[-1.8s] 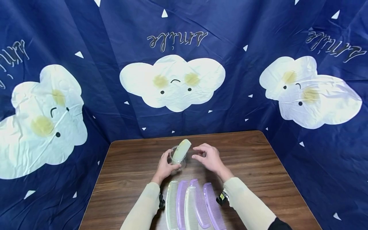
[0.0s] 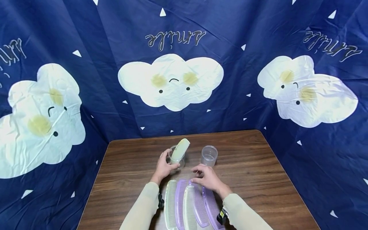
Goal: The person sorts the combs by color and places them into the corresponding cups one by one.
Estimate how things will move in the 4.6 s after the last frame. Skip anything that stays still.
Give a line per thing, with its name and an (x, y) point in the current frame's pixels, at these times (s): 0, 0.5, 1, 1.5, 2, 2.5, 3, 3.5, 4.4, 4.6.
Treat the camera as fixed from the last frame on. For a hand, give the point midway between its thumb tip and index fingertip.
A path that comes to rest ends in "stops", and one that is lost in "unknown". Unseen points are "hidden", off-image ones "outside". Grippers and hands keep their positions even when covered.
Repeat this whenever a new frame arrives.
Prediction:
right hand: (186, 177) (185, 181) (184, 185) (183, 187) (183, 191) (184, 191) (183, 193) (185, 193) (186, 187) (187, 187)

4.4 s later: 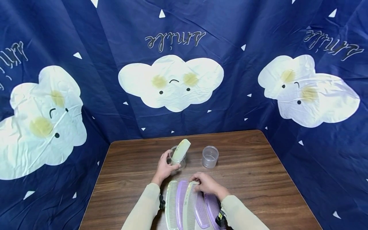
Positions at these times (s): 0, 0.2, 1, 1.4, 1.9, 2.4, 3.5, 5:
pale green comb: (189, 206) (189, 206) (191, 205) (192, 200) (188, 190) (187, 183) (185, 165) (185, 148)
right hand: (187, 188) (188, 188) (187, 185) (188, 182) (190, 176) (190, 171) (192, 155) (194, 141)

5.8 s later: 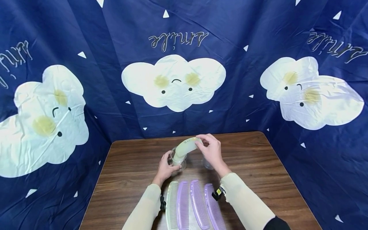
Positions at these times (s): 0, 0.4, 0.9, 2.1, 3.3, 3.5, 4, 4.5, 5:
right hand: (191, 140) (189, 140) (186, 139) (180, 141) (186, 144) (187, 146) (192, 153) (195, 161) (200, 171)

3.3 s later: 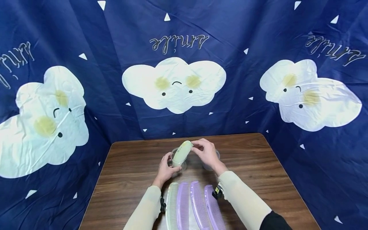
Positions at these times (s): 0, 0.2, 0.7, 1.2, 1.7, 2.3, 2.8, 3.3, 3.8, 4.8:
right hand: (187, 146) (188, 148) (193, 155) (196, 164) (201, 173) (204, 182) (204, 187) (203, 190) (204, 192) (204, 193)

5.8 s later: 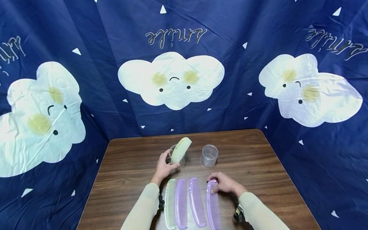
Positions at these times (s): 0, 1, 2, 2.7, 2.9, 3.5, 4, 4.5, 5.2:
purple comb: (213, 204) (212, 200) (211, 194) (213, 184) (212, 182) (213, 169) (216, 160) (221, 150) (226, 145)
right hand: (205, 188) (207, 181) (209, 177) (214, 171) (215, 169) (219, 161) (223, 154) (229, 146) (233, 141)

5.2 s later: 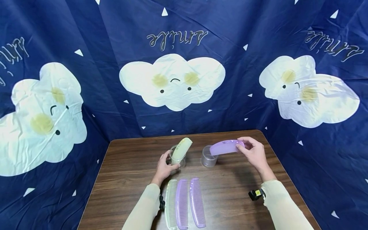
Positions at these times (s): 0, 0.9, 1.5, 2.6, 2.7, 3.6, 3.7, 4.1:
purple comb: (226, 147) (224, 147) (220, 148) (217, 149) stops
right hand: (234, 143) (229, 142) (223, 141) (218, 140) (218, 140) (219, 141) stops

